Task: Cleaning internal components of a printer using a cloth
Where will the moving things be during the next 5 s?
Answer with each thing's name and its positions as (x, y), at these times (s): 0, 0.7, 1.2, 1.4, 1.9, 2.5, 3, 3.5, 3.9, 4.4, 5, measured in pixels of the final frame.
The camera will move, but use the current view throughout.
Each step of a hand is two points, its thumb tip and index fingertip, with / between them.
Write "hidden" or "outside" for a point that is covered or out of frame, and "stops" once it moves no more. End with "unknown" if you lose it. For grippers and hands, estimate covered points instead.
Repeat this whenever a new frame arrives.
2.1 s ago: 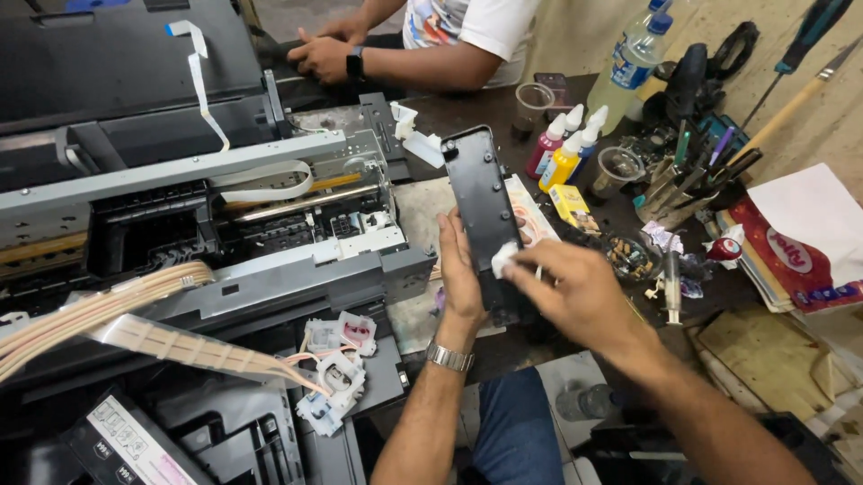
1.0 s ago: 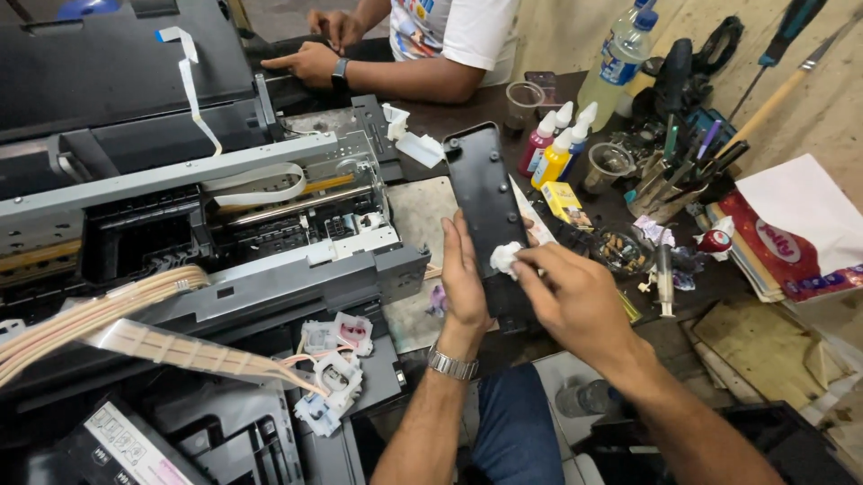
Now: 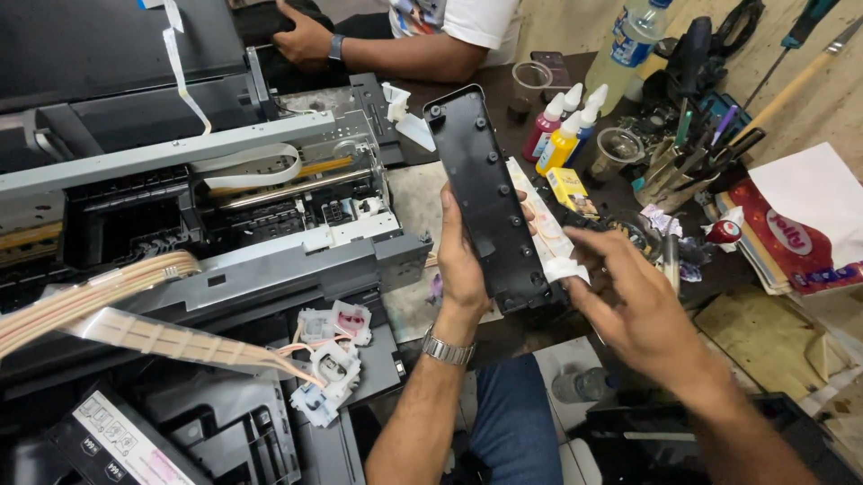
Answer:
long black plastic cover: (485, 199) (488, 196) (495, 194) (484, 199) (481, 199) (479, 203) (473, 232) (477, 272) (475, 248) (429, 207) (423, 215)
small white wad of cleaning cloth: (562, 269) (526, 287) (531, 291) (519, 291) (528, 284) (501, 297) (537, 306) (500, 376) (502, 321) (446, 265) (497, 236)
left hand: (451, 201)/(479, 173) (455, 205)/(479, 180) (454, 202)/(483, 175) (443, 203)/(471, 175) (446, 205)/(474, 178) (442, 205)/(483, 187) (440, 231)/(485, 215) (452, 282)/(445, 270) (480, 369)/(469, 336) unknown
right hand: (568, 283)/(564, 258) (550, 303)/(531, 295) (540, 296)/(529, 293) (537, 291)/(526, 289) (539, 301)/(531, 300) (507, 319)/(499, 304) (542, 324)/(543, 302) (516, 365)/(501, 365) (517, 310)/(505, 315) (452, 251)/(443, 257) (505, 239)/(499, 232)

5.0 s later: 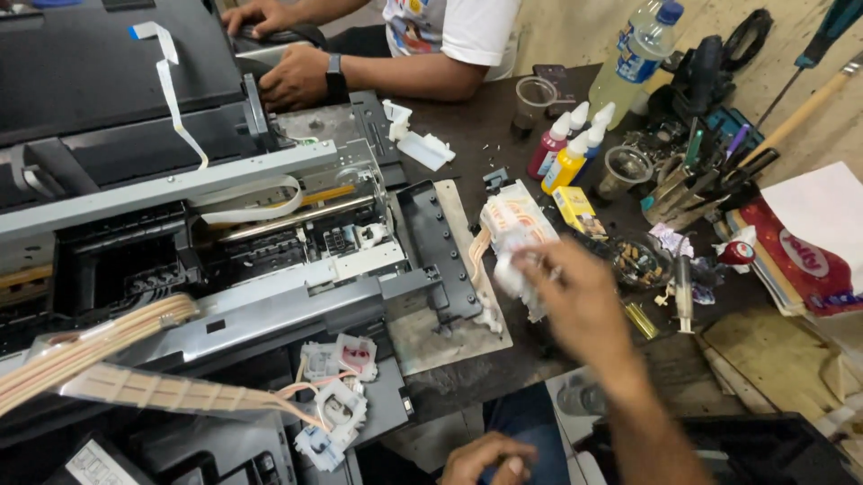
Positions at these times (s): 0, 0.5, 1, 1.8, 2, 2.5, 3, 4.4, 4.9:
small white wad of cleaning cloth: (511, 267) (501, 199) (507, 185) (500, 201) (488, 207) (521, 286) (485, 222) (487, 233) (497, 228)
left hand: (521, 450)/(537, 454) (553, 448)/(571, 444) (542, 457)/(559, 458) (454, 452)/(459, 439) (477, 455)/(487, 451) (515, 303)/(511, 268) (491, 236)/(483, 215) (485, 233)/(486, 228) (502, 226)/(503, 217)
right hand: (520, 271)/(514, 262) (520, 211)/(501, 194) (535, 193)/(508, 178) (505, 209)/(501, 198) (497, 221)/(493, 211) (532, 309)/(525, 293) (509, 204)/(514, 173) (499, 210)/(507, 175) (526, 178)/(509, 178)

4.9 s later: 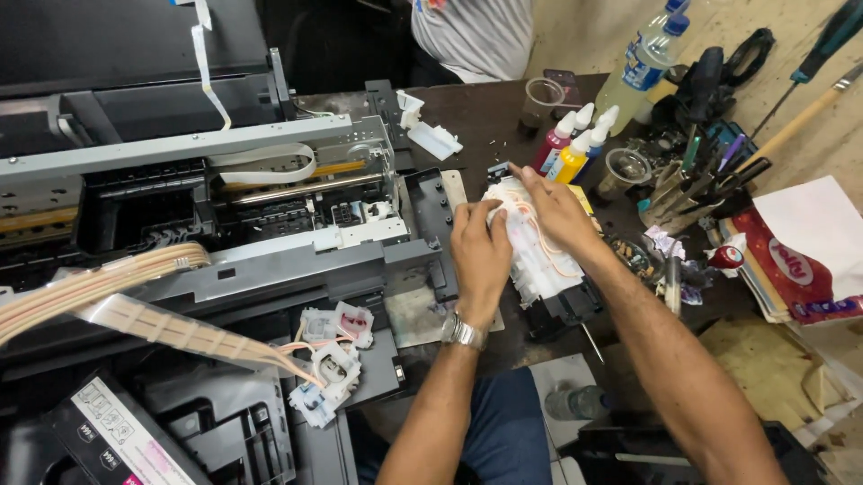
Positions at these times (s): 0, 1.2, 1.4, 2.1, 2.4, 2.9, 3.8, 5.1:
small white wad of cleaning cloth: (494, 213) (558, 294) (554, 298) (519, 250) (590, 301) (590, 305) (562, 310) (572, 268)
left hand: (499, 210)/(500, 203) (551, 306)/(555, 300) (549, 309)/(553, 299) (527, 247)/(522, 243) (586, 309)/(587, 298) (582, 306)/(588, 305) (553, 316)/(563, 315) (561, 277)/(572, 269)
right hand: (523, 166)/(508, 168) (522, 174)/(508, 166) (522, 176)/(506, 168) (545, 169)/(507, 166) (544, 170)/(514, 165) (542, 171)/(512, 164) (543, 170)/(514, 164) (589, 268)/(575, 245)

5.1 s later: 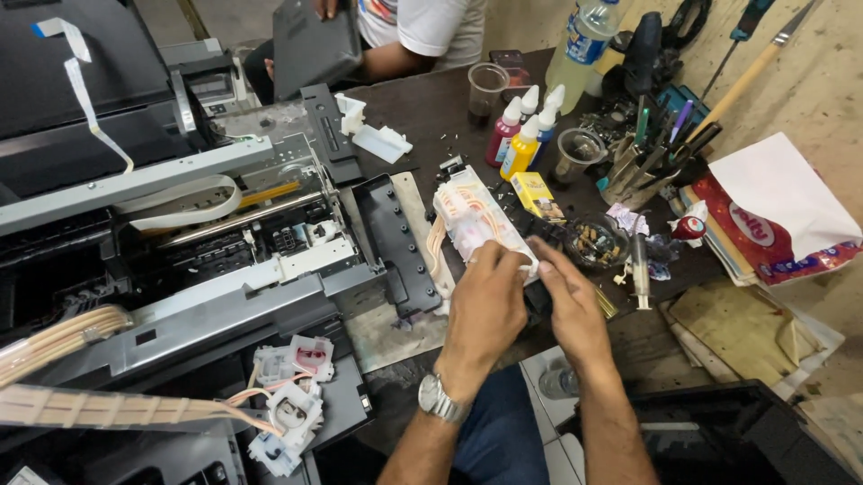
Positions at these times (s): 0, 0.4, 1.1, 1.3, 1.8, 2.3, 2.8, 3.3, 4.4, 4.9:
small white wad of cleaning cloth: (527, 267) (518, 304) (511, 239) (508, 239) (506, 239) (518, 216) (500, 210) (502, 178) (492, 162) (464, 179)
left hand: (517, 277)/(527, 268) (509, 318)/(509, 302) (540, 322)/(526, 279) stops
right hand: (545, 264)/(530, 240) (523, 323)/(525, 287) (515, 241)/(510, 234) (513, 239)/(508, 231) (515, 241)/(517, 228) (525, 220)/(516, 200) (504, 226)/(502, 216) (506, 179)/(503, 170) (488, 154)/(483, 148) (476, 180)/(458, 177)

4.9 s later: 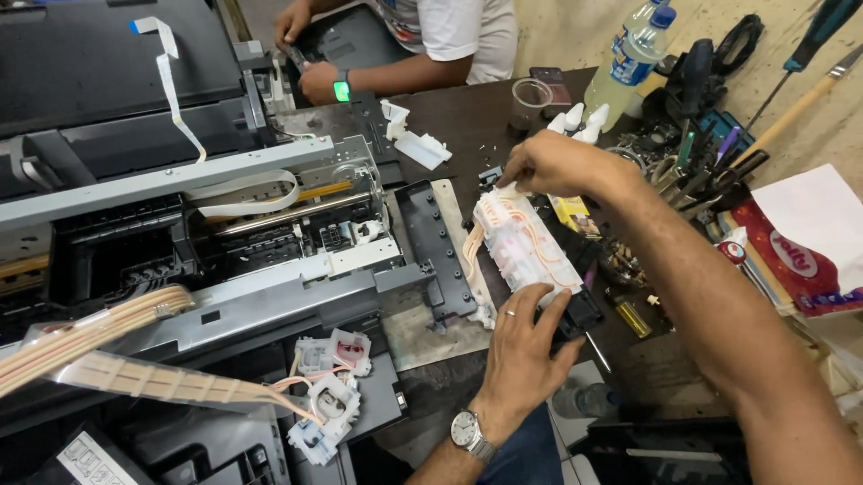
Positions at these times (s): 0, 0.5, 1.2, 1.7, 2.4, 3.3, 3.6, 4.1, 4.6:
small white wad of cleaning cloth: (507, 190) (501, 191) (500, 169) (483, 181) hidden (583, 294) (580, 293) (556, 397) (415, 345)
left hand: (578, 337)/(567, 292) (578, 337)/(567, 294) (577, 339)/(566, 293) (576, 340)/(567, 294) (578, 340)/(566, 294) (582, 344)/(560, 289) (583, 341)/(561, 289) outside/(497, 451) (432, 457)/(441, 448)
right hand: (519, 191)/(501, 187) (516, 197)/(508, 185) (509, 174)/(493, 154) (490, 182)/(480, 179) (483, 190)/(465, 201) (587, 304)/(580, 288) (593, 301)/(588, 288) (567, 413)/(561, 408) (422, 377)/(410, 362)

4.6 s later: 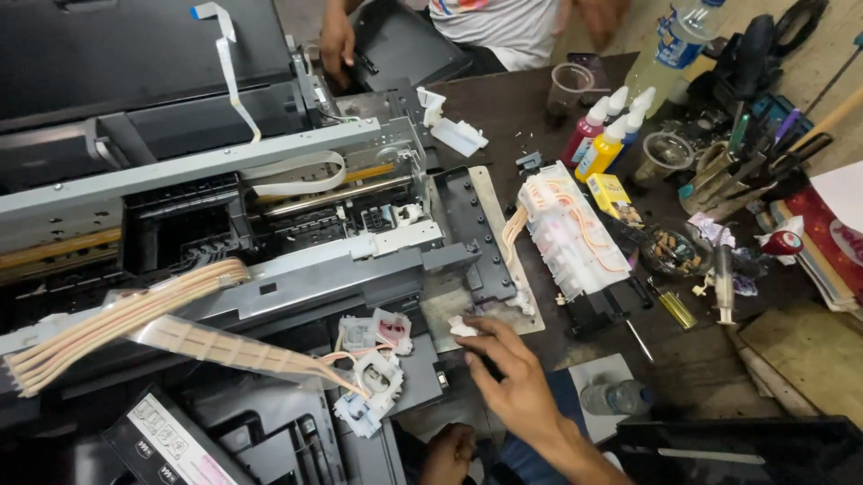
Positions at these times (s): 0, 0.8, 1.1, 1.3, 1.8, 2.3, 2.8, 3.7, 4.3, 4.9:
long black plastic cover: (475, 233) (472, 233) (486, 226) (530, 198) (602, 232) (617, 383) (627, 312) (585, 233) (591, 230) (604, 236)
left hand: (467, 442)/(475, 434) (464, 438)/(469, 433) (462, 436)/(471, 432) (463, 437)/(473, 434) (560, 374)/(548, 337) (621, 384)/(587, 336) (660, 351)/(652, 312) (524, 441)/(542, 422) (552, 412)/(564, 391) (581, 288)/(581, 259)
right hand: (470, 356)/(458, 341) (496, 266)/(510, 254) (519, 246)/(531, 225) (578, 236)/(569, 222) (640, 329)/(652, 298) (673, 370)/(707, 320) (655, 386)/(653, 283) (597, 281)/(614, 218) (593, 281)/(613, 217) (625, 278)/(666, 212)

